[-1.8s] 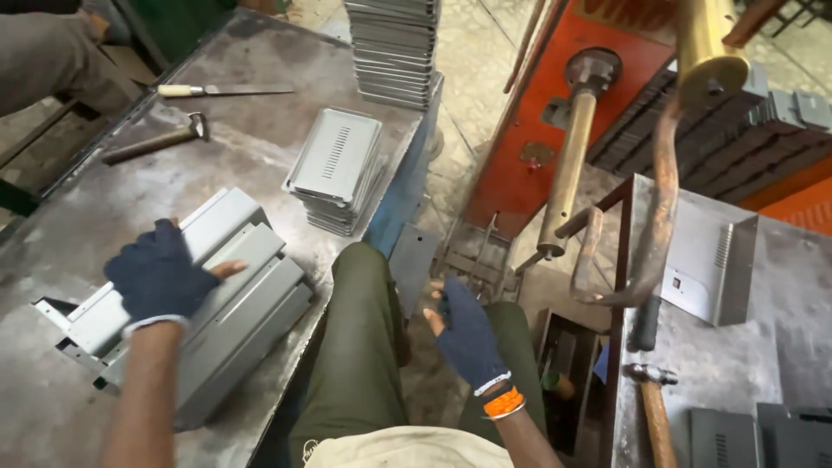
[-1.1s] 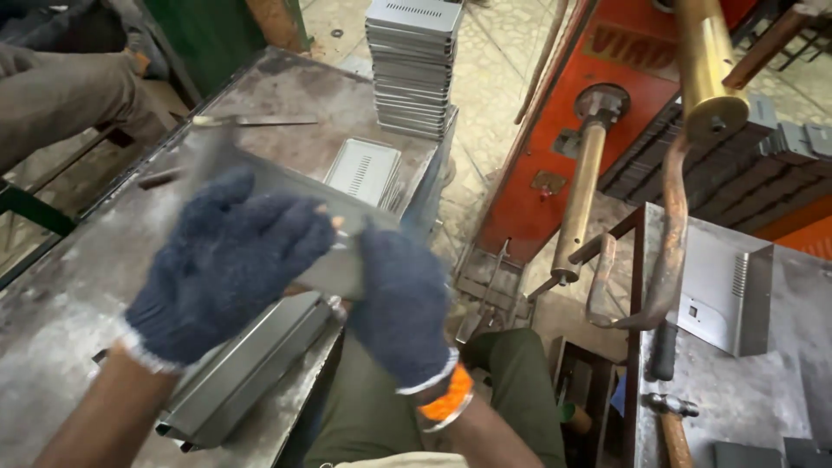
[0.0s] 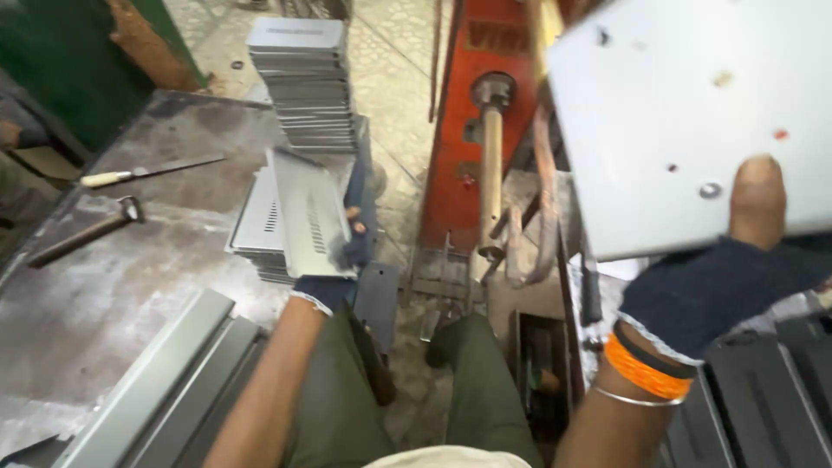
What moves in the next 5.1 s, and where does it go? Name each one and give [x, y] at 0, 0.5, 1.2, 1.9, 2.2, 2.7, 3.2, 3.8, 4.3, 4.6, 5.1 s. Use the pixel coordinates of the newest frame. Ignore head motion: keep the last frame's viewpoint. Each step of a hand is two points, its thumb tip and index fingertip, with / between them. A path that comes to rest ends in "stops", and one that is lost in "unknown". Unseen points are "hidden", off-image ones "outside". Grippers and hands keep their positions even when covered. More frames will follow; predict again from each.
large grey sheet-metal casing with holes: [695, 124] [583, 252] [583, 270] [577, 251] [600, 230] [601, 223] [599, 231] [587, 260] [604, 246] stops
small grey vented end plate: [312, 216] [392, 257] [467, 292] [487, 263] [496, 249] [497, 237] [494, 252] [525, 334] [562, 329] [563, 323] [557, 331]
left hand: [339, 196]/[354, 205] [395, 263]/[412, 245] [457, 274]/[478, 296] [517, 353]/[466, 260] [543, 332]/[488, 234] [530, 316]/[483, 225] [526, 333]/[482, 231] [487, 270]/[502, 233] [516, 265]/[536, 259] [516, 255]/[533, 249] [517, 262]/[532, 260]
right hand: [753, 168]/[792, 161] [595, 282]/[592, 278] [558, 327]/[552, 312] [559, 320]/[547, 300] [595, 286]/[589, 262] [577, 279]/[578, 267] [560, 302]/[589, 282] [622, 314]/[615, 305] [640, 289]/[627, 282] [640, 288]/[624, 284] [634, 297]/[637, 281]

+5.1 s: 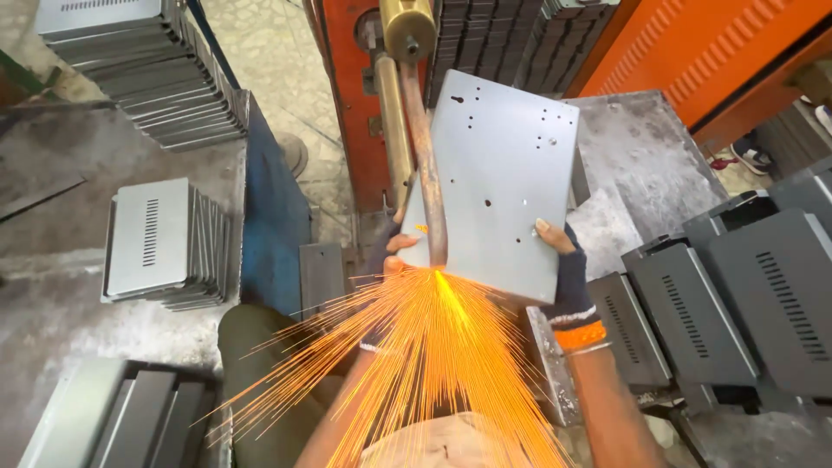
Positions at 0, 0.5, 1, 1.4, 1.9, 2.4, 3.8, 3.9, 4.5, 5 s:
large grey sheet-metal casing with holes: [494, 186] [463, 195] [421, 220] [434, 228] [427, 225] [404, 222] [414, 223] [422, 225] [424, 208] [449, 210]
small grey vented end plate: [475, 291] [474, 298] [466, 296] [467, 306] [478, 294] [469, 288] [461, 300] [462, 300] [456, 296] [456, 309]
ball-peen hammer with wooden handle: hidden hidden [557, 302] [507, 382] [442, 362] [434, 369] [428, 429] [430, 422] [555, 292] [559, 295]
left hand: [399, 248]/[419, 236] [385, 242]/[388, 223] [405, 238]/[364, 235] [387, 254]/[385, 245] [403, 242]/[369, 246] [386, 248]/[365, 248] [381, 247]/[351, 236] [383, 245]/[356, 236] [389, 236]/[354, 219] [382, 238]/[357, 200]
right hand: [543, 229]/[545, 210] [532, 207]/[518, 205] [547, 309]/[572, 299] [490, 375]/[518, 340] [434, 361]/[438, 323] [421, 364]/[437, 337] [440, 399]/[432, 363] [445, 388]/[434, 360] [558, 302]/[558, 269] [516, 214]/[503, 216]

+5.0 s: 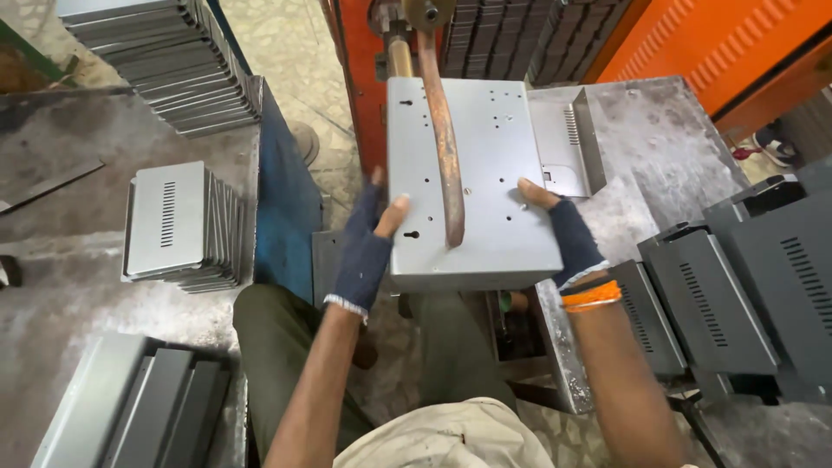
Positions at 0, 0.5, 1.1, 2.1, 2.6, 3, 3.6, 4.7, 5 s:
large grey sheet-metal casing with holes: [468, 182] [508, 150] [504, 147] [447, 150] [417, 142] [446, 137] [474, 229] [538, 204] [535, 196]
small grey vented end plate: [473, 281] [514, 251] hidden hidden [398, 245] [427, 241] [432, 237] [428, 245] [425, 228]
left hand: [403, 207]/[377, 171] [472, 248]/[436, 177] [478, 252]/[435, 193] [401, 252]/[362, 200] [354, 228]/[327, 190] [385, 226]/[348, 182] [446, 209]/[417, 168] [446, 260]/[422, 196] [443, 237]/[420, 178]
right hand: [535, 188]/[521, 191] [573, 161]/[558, 169] [562, 163]/[550, 168] [507, 178]/[503, 168] [471, 180]/[466, 170] [516, 183]/[501, 173] [480, 179]/[492, 205] [481, 198]/[490, 198] [482, 181]/[493, 181]

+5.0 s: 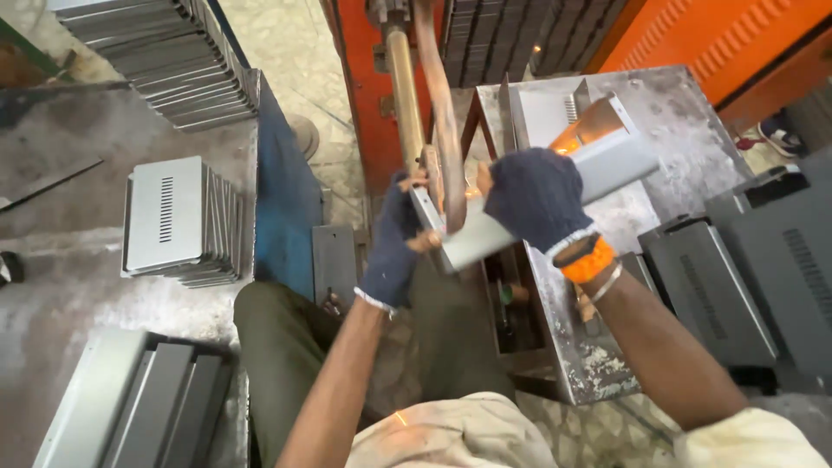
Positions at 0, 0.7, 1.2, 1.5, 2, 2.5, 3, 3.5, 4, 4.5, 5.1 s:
large grey sheet-metal casing with holes: [539, 195] [532, 198] [474, 339] [515, 311] [500, 299] [486, 283] [454, 304] [354, 234] [350, 195] [349, 193] [348, 200]
small grey vented end plate: [429, 227] [433, 241] [475, 314] [522, 284] [518, 266] [514, 245] [521, 272] [471, 248] [478, 214] stops
ball-peen hammer with wooden handle: [585, 302] [585, 302] [585, 302] [596, 345] [610, 397] outside [581, 312] [592, 287] stops
left hand: [446, 238]/[423, 178] [370, 217]/[416, 197] [351, 300]/[382, 285] [428, 281]/[433, 296] [427, 280]/[436, 304] [429, 281]/[444, 298] [434, 277]/[439, 309] [412, 200]/[396, 222] [413, 176]/[396, 182] [408, 176]/[395, 182] [407, 183]/[395, 188]
right hand: [486, 180]/[497, 179] [491, 189]/[490, 185] [589, 308]/[572, 303] [596, 294]/[584, 286] [591, 353]/[583, 354] [499, 421]/[513, 394] [566, 307]/[583, 306] [483, 259]/[494, 202] [456, 249]/[471, 184] [449, 253]/[462, 191] [452, 254]/[462, 194]

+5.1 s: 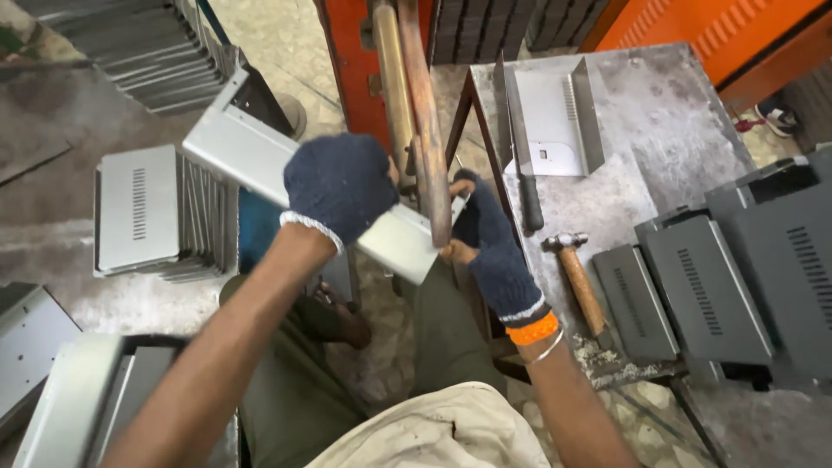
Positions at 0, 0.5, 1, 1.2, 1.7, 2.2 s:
large grey sheet-metal casing with holes: [318, 192] [329, 178] [330, 182] [327, 188] [334, 287] [349, 305]
small grey vented end plate: [455, 212] [457, 198] [461, 203] [451, 209] [459, 280] [459, 276]
ball-peen hammer with wooden handle: [577, 279] [577, 279] [577, 279] [577, 279] [566, 263] [527, 377]
left hand: [384, 175]/[371, 179] [391, 156]/[379, 155] [394, 165]/[385, 166] [386, 171]/[374, 172] [390, 235]/[375, 266] [389, 245]/[376, 275]
right hand: [429, 253]/[442, 187] [510, 190]/[444, 169] [505, 174]/[449, 173] [499, 185]/[444, 194] [555, 273]/[570, 260] [522, 346]/[510, 355]

